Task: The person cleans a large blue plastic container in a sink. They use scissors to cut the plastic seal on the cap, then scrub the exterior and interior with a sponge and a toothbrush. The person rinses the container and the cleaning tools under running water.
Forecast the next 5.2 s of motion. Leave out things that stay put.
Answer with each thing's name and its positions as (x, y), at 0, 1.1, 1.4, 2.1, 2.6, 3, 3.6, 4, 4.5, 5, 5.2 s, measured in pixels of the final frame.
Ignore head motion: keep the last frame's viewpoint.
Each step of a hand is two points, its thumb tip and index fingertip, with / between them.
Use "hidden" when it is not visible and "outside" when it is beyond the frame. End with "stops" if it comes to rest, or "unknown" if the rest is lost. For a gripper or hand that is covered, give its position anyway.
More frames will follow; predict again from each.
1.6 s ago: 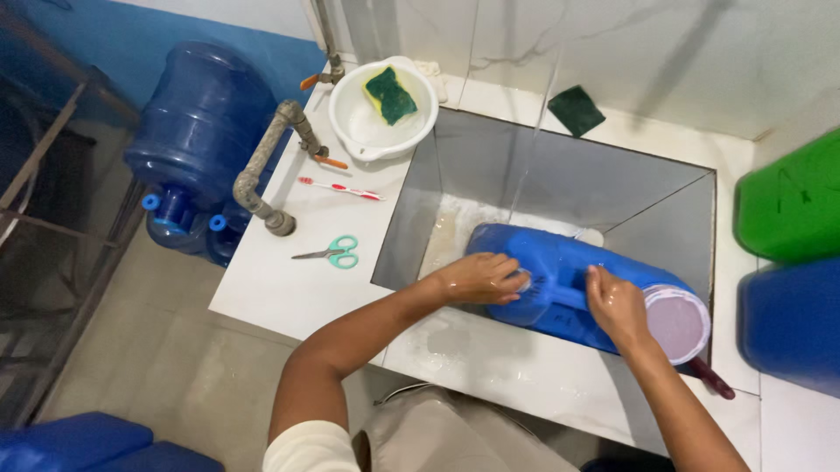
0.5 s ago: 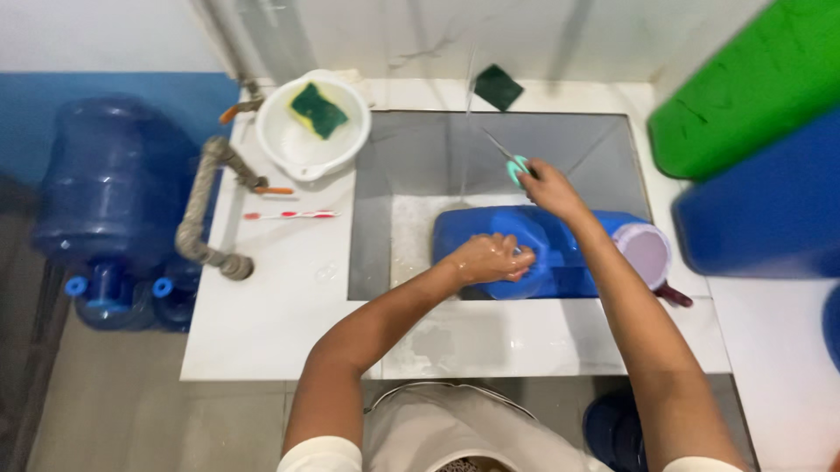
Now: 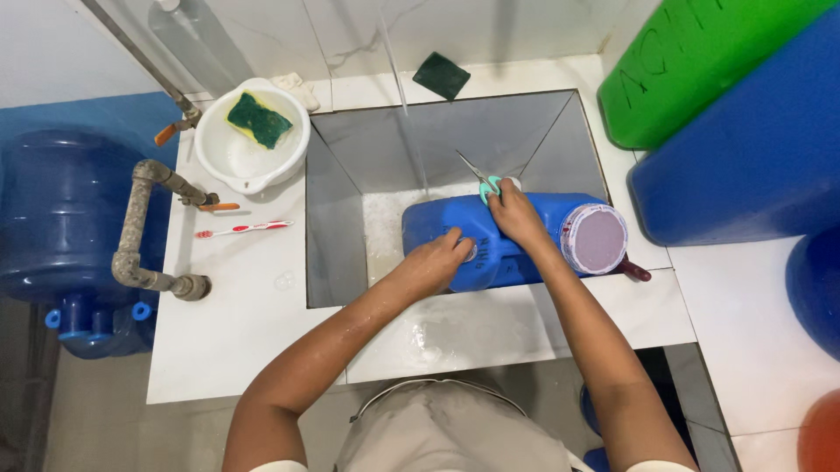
blue plastic jerry can: (505, 240) (502, 239) (519, 248) (542, 252) (533, 246) (501, 244) stops
mint-handled scissors: (483, 182) (496, 170) (526, 200) (531, 207) (534, 203) (519, 196) (433, 153) (387, 130) (360, 199) (388, 181) (379, 185)
small red cap: (467, 248) (464, 247) (529, 271) (678, 328) (495, 333) (410, 288) (390, 208) (378, 162) (342, 171) (339, 181) (282, 153)
left hand: (458, 262)/(467, 243) (478, 247)/(450, 250) (464, 263)/(481, 244) (676, 355)/(688, 337) (503, 346)/(498, 314) (418, 296)/(409, 271) (442, 130)/(441, 129) (384, 152)/(383, 147) (350, 177)/(349, 171) (355, 189)/(353, 183) (286, 159)/(278, 147)
right hand: (490, 193)/(499, 185) (498, 186)/(509, 175) (524, 211)/(529, 196) (525, 214)/(530, 204) (534, 211)/(539, 200) (526, 207)/(534, 196) (441, 111)/(443, 112) (391, 139)/(405, 145) (375, 191)/(375, 227) (384, 176)/(390, 194) (375, 199)/(384, 187)

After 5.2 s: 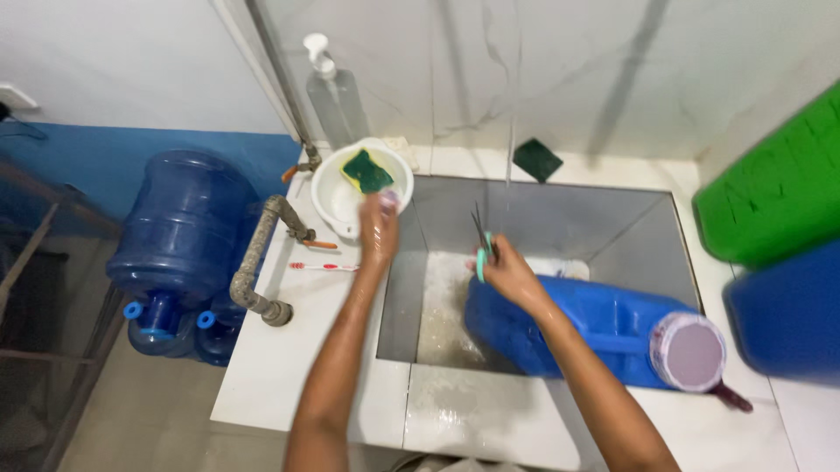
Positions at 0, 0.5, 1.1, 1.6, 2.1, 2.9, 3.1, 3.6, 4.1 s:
mint-handled scissors: (483, 249) (499, 253) (482, 250) (490, 260) (483, 255) (485, 248) (514, 222) (538, 209) (702, 290)
small red cap: (387, 201) (419, 221) (465, 252) (478, 266) (472, 264) (476, 252) (486, 269) (499, 278) (333, 299)
orange tap lever: (290, 173) (298, 176) (302, 191) stops
small plastic seal strip: hidden hidden hidden hidden hidden hidden (489, 252) (509, 243) (535, 264)
left hand: (390, 207)/(384, 195) (317, 162)/(313, 161) (480, 257)/(480, 250) (480, 265)/(485, 254) (476, 265)/(483, 254) (480, 263)/(482, 258) (490, 272)/(484, 265) (490, 262)/(497, 263) (361, 300)/(352, 294)
right hand: (470, 259)/(479, 249) (487, 264)/(491, 256) (486, 260)/(494, 245) (493, 268)/(500, 253) (488, 265)/(495, 252) (490, 255)/(496, 242) (507, 233)/(509, 228) (532, 219)/(536, 222) (691, 289)/(708, 291)

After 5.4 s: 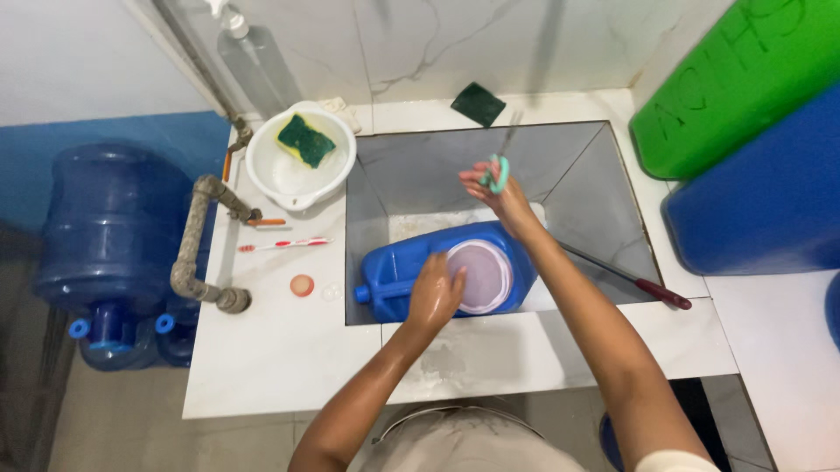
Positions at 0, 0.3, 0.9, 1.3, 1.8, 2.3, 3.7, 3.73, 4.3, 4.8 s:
blue plastic jerry can: (444, 271) (447, 269) (464, 271) stops
mint-handled scissors: (500, 167) (535, 258) (438, 192) (450, 245) (465, 242) (476, 222) (453, 184) (452, 186) (547, 144) (565, 184)
large round red lid: (479, 275) (482, 275) (434, 256) (421, 226) (436, 225) (445, 220) (448, 210) (449, 210) (420, 157) (295, 273)
large printed plastic seal: hidden hidden hidden (416, 192) (429, 189) (432, 185) (436, 179) (436, 181) (486, 172) (532, 217)
left hand: (465, 267)/(446, 249) (474, 258)/(464, 232) (413, 249)/(408, 240) (410, 215)/(404, 201) (421, 209)/(417, 195) (428, 209)/(423, 196) (440, 203)/(432, 191) (440, 200)/(433, 188) (406, 188)/(387, 174) (273, 275)/(242, 269)
right hand: (497, 166)/(477, 168) (520, 261)/(522, 239) (426, 195)/(422, 196) (459, 240)/(441, 274) (477, 234)/(458, 275) (487, 216)/(468, 249) (464, 191)/(469, 180) (461, 195)/(466, 183) (543, 152)/(550, 151) (559, 186)/(561, 196)

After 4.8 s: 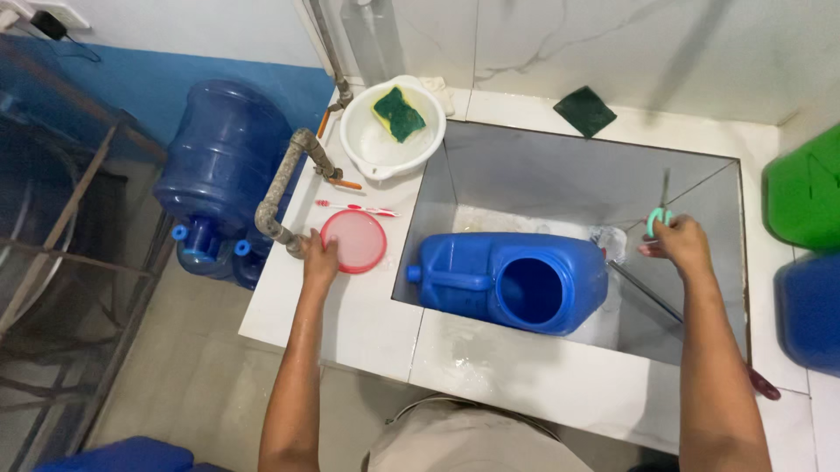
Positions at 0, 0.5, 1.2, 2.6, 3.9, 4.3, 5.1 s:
blue plastic jerry can: (509, 281) (503, 271) (416, 225) (437, 229) (462, 244) (469, 256) (494, 244)
mint-handled scissors: (659, 215) (657, 239) (689, 238) (640, 265) (613, 199) (627, 179) (653, 131)
large round red lid: (353, 241) (335, 241) stops
printed plastic spigot seal: hidden hidden (610, 232) (610, 232) (602, 208) (625, 228) hidden
left hand: (334, 236)/(309, 224) (470, 265)/(460, 254) (290, 187)/(282, 190) (302, 178)/(303, 180) (349, 223)/(333, 224) (360, 235)/(344, 233) (462, 223)/(451, 214)
right hand: (651, 215)/(651, 227) (660, 255)/(670, 247) (701, 266)/(700, 232) (644, 286)/(660, 274) (609, 213)/(620, 211) (624, 198)/(627, 203) (663, 140)/(667, 141)

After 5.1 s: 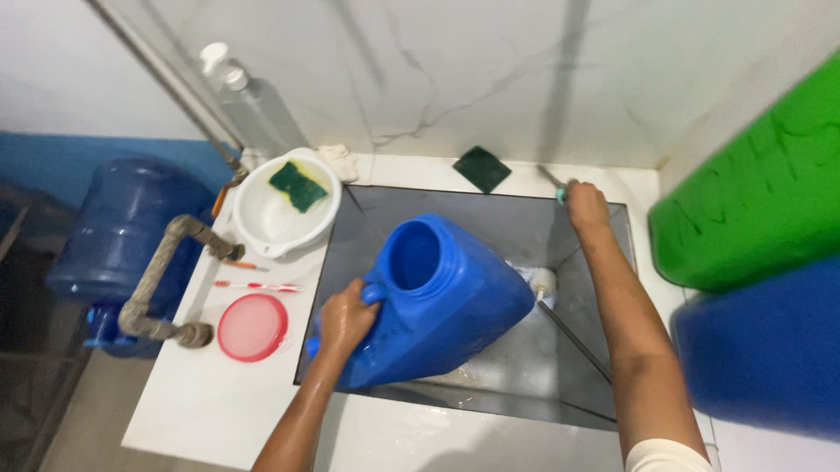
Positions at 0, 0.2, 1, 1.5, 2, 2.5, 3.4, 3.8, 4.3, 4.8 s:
white plastic basin: (287, 202) (287, 202) (253, 202) (345, 201) (363, 222) (434, 217) (425, 215) (404, 210) (375, 209) (367, 214)
yellow and green sponge: (298, 185) (298, 185) (298, 185) (298, 185) (298, 185) (461, 200) (446, 183) (424, 203) (419, 171) (411, 174)
orange tap lever: (219, 201) (219, 201) (219, 201) (227, 184) (208, 184) stops
left hand: (375, 299)/(364, 291) (375, 293)/(366, 283) (292, 230)/(298, 245) (244, 180)/(237, 184) (389, 239)/(395, 215) (423, 206)/(428, 187) (423, 221)/(421, 198) (406, 220)/(406, 198) (391, 221)/(384, 200) (386, 222)/(378, 200)
right hand: (568, 195)/(573, 195) (501, 175)/(507, 171) (337, 201)/(347, 184) (438, 206)/(453, 177) (453, 193)/(453, 184) (424, 163)/(425, 169) (452, 187)/(454, 167) (417, 209)/(405, 195) (413, 164)/(411, 155) (408, 177)/(387, 165)

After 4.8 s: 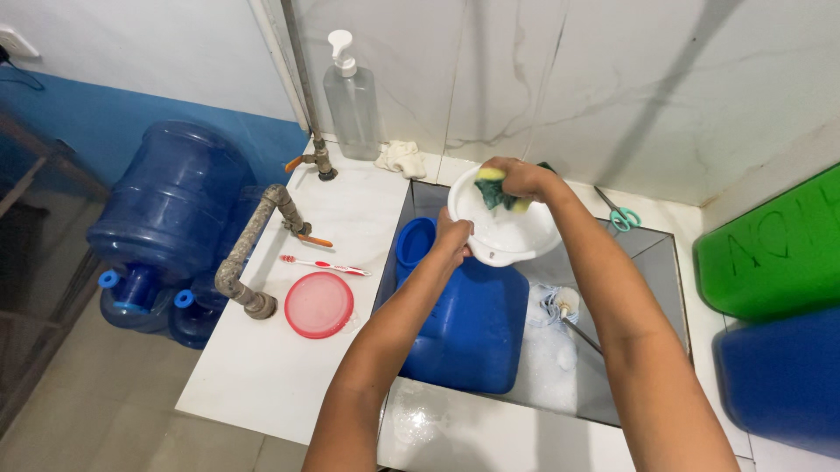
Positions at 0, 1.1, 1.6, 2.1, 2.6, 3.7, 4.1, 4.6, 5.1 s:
white plastic basin: (504, 215) (495, 208) (498, 213) (493, 212) (494, 213) (487, 216) (484, 214) (479, 212) (466, 206)
yellow and green sponge: (499, 189) (506, 177) (502, 180) (504, 177) (496, 178) (496, 178) (494, 172) (501, 172) (489, 162)
left hand: (473, 230)/(464, 207) (465, 230)/(453, 211) (467, 233)/(454, 211) (466, 232)/(451, 211) (464, 233)/(449, 211) (459, 237)/(444, 213) (454, 237)/(440, 214) (449, 236)/(434, 214) (433, 231)/(422, 210)
right hand: (509, 190)/(486, 176) (507, 171)/(501, 163) (496, 176)/(479, 161) (484, 152)/(496, 167) (490, 180)/(475, 159) (488, 155)/(486, 157) (500, 169)/(478, 151) (495, 142)/(494, 157) (503, 158)/(489, 137)

